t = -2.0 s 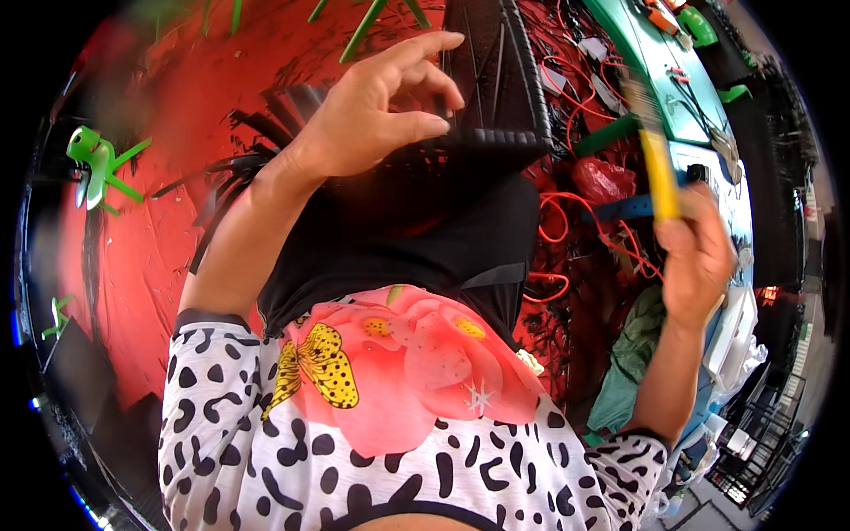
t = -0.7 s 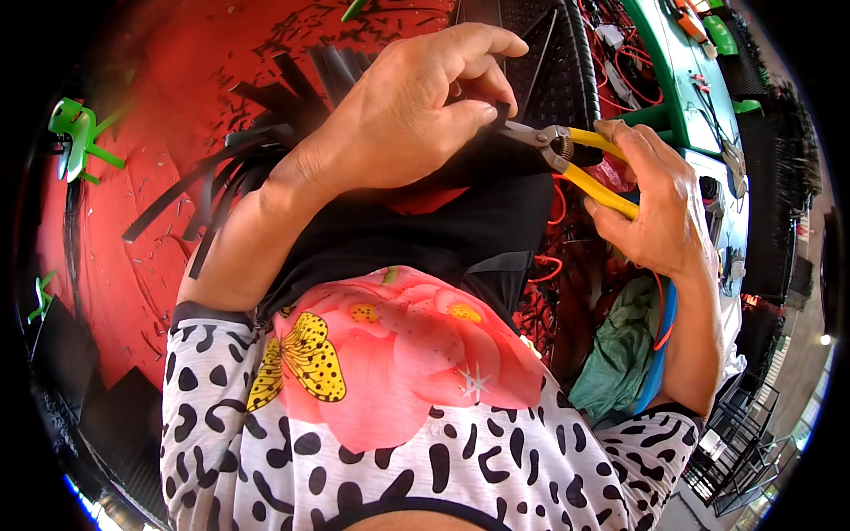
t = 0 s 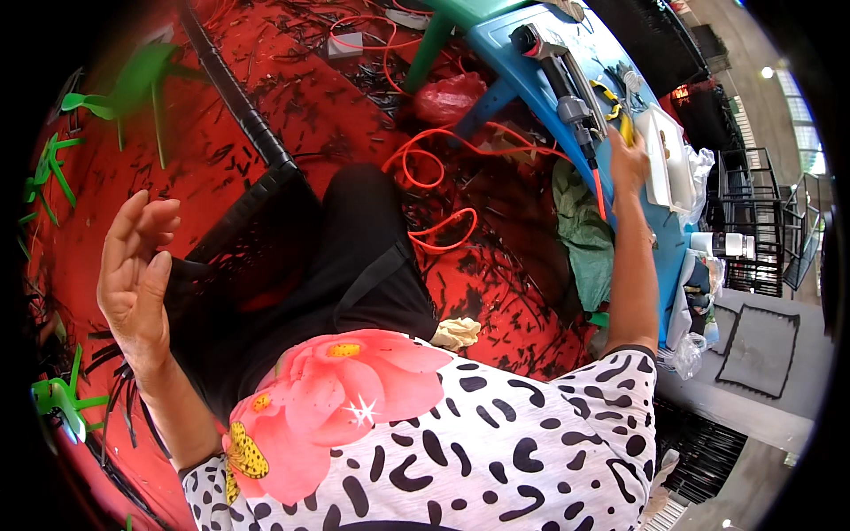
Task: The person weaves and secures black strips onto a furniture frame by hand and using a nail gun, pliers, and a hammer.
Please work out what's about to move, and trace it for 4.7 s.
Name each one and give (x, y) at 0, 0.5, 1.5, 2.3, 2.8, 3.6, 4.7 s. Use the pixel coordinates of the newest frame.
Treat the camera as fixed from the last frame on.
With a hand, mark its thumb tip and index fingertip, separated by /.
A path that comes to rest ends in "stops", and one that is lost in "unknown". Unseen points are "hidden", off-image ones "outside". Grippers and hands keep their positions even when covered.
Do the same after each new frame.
yellow-handled cutting pliers: (626, 129) (622, 146) (599, 218) stops
black woven furniture frame with loose strips: (259, 212) (259, 212) (204, 154) (227, 211) (275, 184) (263, 191) (211, 156)
left hand: (160, 246)/(145, 182) (110, 259)/(105, 178) (229, 240)/(215, 237) (223, 251)/(203, 245) (212, 258)/(202, 227) (199, 257)/(200, 216) (203, 247)/(207, 212)
right hand: (609, 127)/(633, 128) (541, 90)/(543, 68) (215, 208)/(239, 212) (111, 188)/(127, 190) (187, 199)/(199, 195) (210, 190)/(199, 200) (235, 242)/(208, 230)

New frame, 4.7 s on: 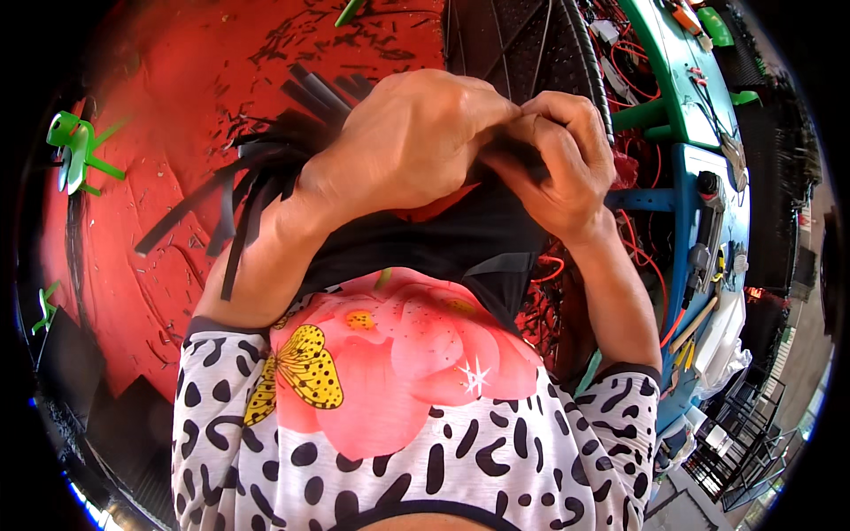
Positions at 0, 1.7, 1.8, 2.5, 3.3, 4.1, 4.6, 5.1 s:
grey pneumatic nail gun: (707, 232) (707, 232) (707, 232) (711, 222) (670, 265) (693, 273) (694, 296) (689, 284)
black woven furniture frame with loose strips: (518, 66) (496, 154) (471, 152) (583, 116) (536, 73) (579, 88) (597, 119) (596, 118)
left hand: (464, 126)/(503, 107) (426, 131)/(448, 101) (421, 131)/(444, 101) (512, 140)/(522, 121) (491, 132)/(508, 118) (539, 155)/(551, 150) (547, 174)/(558, 168) (533, 166)/(550, 146)
right hand: (491, 152)/(509, 126) (470, 85)/(471, 70) (474, 73)/(475, 56) (700, 231)/(710, 236) (610, 373)/(615, 351) (640, 367)/(640, 355) (637, 386)/(638, 375) (629, 370)/(632, 334)

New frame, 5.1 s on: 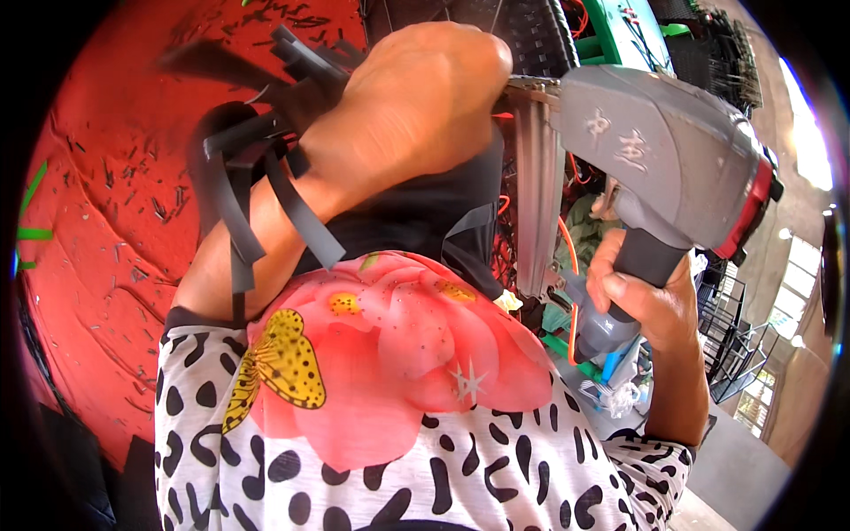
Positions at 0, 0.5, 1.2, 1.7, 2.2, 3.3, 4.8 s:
yellow-handled cutting pliers: (639, 251) (639, 251) (639, 251) (631, 266) (680, 188) (602, 109) (645, 274)
grey pneumatic nail gun: (648, 179) (669, 169) (645, 145) (643, 152) stops
wooden-handled hammer: (643, 226) (643, 226) (643, 226) (643, 226) (643, 226) (643, 226) (549, 139)
black woven furniture frame with loose strips: (518, 37) (466, 46) (466, 65) (461, 76) (479, 41) (496, 54) (454, 34)
left hand: (459, 88)/(474, 68) (416, 64)/(426, 36) (367, 52)/(381, 15) (377, 44)/(388, 6) (423, 40)/outside (409, 37)/outside (380, 5)/outside
right hand: (608, 276)/(598, 241) (651, 193)/(647, 173) (649, 144)/(664, 145) (632, 251)/(640, 259) (689, 182)/(693, 175) (583, 119)/(604, 97) (550, 240)/(571, 196)

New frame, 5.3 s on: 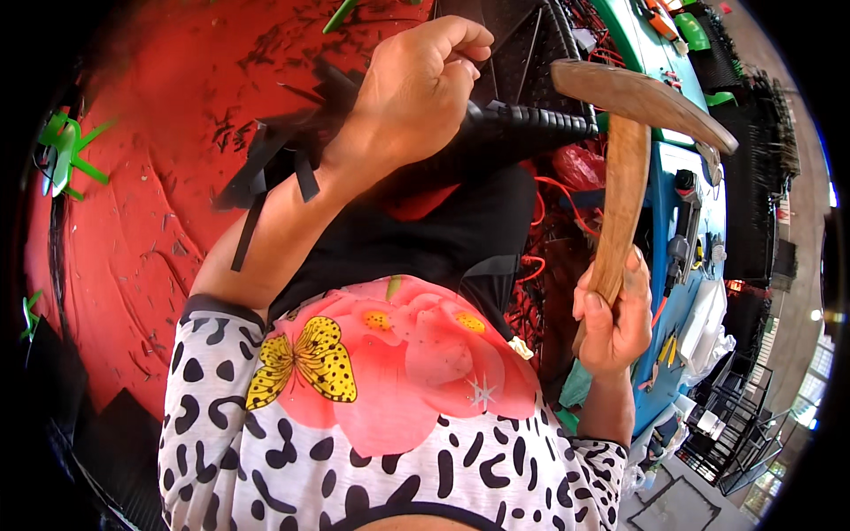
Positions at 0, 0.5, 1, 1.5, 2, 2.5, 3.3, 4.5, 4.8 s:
wooden-handled hammer: (626, 179) (695, 240) (681, 300) (668, 306) stops
black woven furniture frame with loose strips: (511, 100) (511, 108) (511, 108) (516, 47) (508, 56) (510, 60) (532, 124) (504, 111) (513, 122)
left hand: (460, 56)/(482, 38) (450, 62)/(465, 39) (456, 83)/(483, 63) (475, 87)/(499, 50) (476, 124)/(479, 107) (475, 137)/(473, 115) (475, 121)/(505, 97) (484, 126)/(473, 102) (492, 128)/(479, 106)
right hand: (586, 287)/(610, 245) (667, 265)/(693, 248) (675, 300)/(691, 293) (468, 114)/(477, 89) (517, 113)/(529, 112) (554, 88)/(558, 114) (460, 82)/(477, 87) (530, 40)/(530, 60) (458, 39)/(478, 57)

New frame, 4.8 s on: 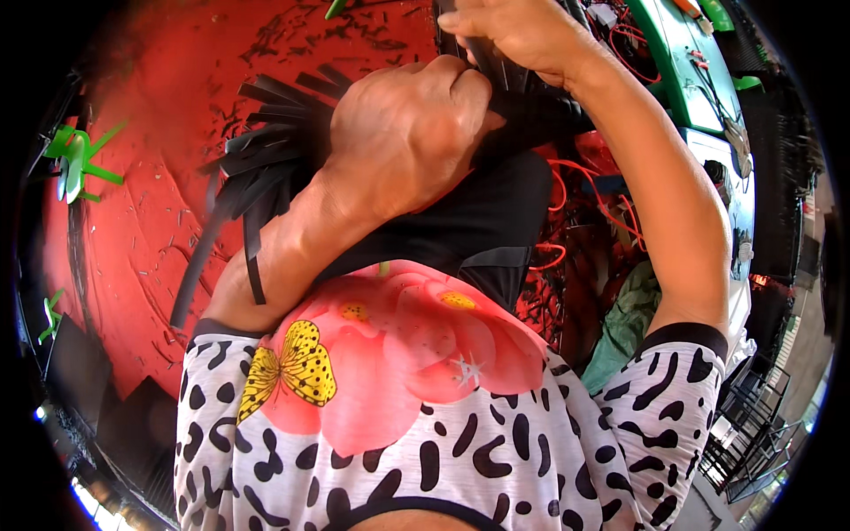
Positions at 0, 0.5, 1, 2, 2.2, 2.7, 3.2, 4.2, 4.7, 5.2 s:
grey pneumatic nail gun: (711, 214) (711, 214) (711, 214) (711, 214) (711, 214) (711, 214) (705, 209) (700, 205) (717, 190) (681, 207)
black woven furniture frame with loose strips: (518, 106) (528, 110) (531, 116) (507, 55) (512, 51) (506, 83) (538, 112) (525, 107) (518, 72) (486, 43)
left hand: (486, 118)/(467, 95) (466, 107)/(500, 84) (473, 110)/(500, 89) (458, 113)/(492, 96) (463, 110)/(483, 91) (472, 117)/(481, 94) (467, 117)/(494, 86) (421, 97)/(440, 80) (455, 100)/(466, 79) (457, 87)/(464, 72)
right hand: (442, 20)/(467, 38) (468, 64)/(479, 72) (497, 62)/(469, 57) (501, 121)/(519, 95) (492, 130)/(504, 111) (509, 43)/(528, 41) (468, 69)/(489, 73) (705, 231)/(720, 241) (701, 204)/(707, 211) (619, 324)/(626, 300)

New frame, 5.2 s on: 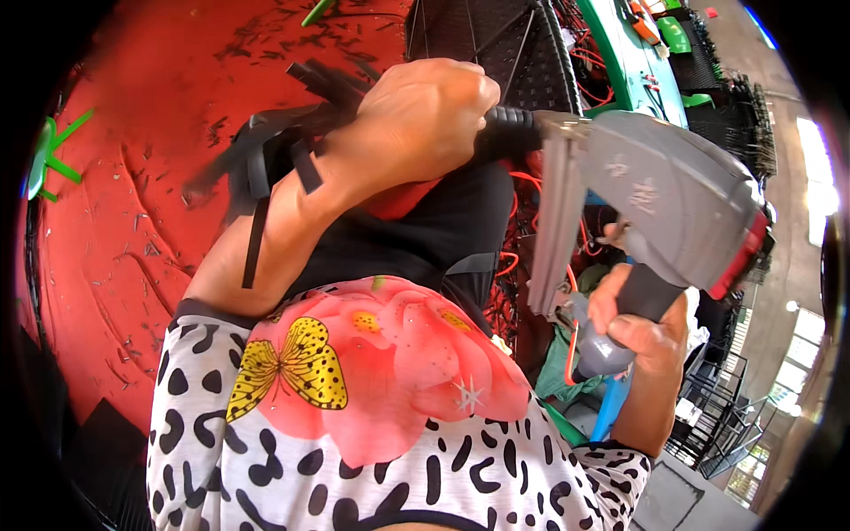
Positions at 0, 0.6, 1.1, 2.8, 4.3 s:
yellow-handled cutting pliers: hidden hidden hidden (641, 341) (543, 113)
grey pneumatic nail gun: (648, 223) (643, 218) (649, 233) (637, 199) hidden
black woven furniture frame with loose strips: (505, 73) (506, 62) (510, 76) (467, 112) (508, 55)
left hand: (471, 108)/(477, 95) (472, 129)/(481, 125) (481, 147)/(502, 132) (391, 74)/(412, 26) (486, 78)/(489, 76)
right hand: (614, 317)/(614, 299) (611, 328)/(607, 312) (603, 337)/(606, 330) (645, 325)/(654, 333) (555, 148)/(559, 103)

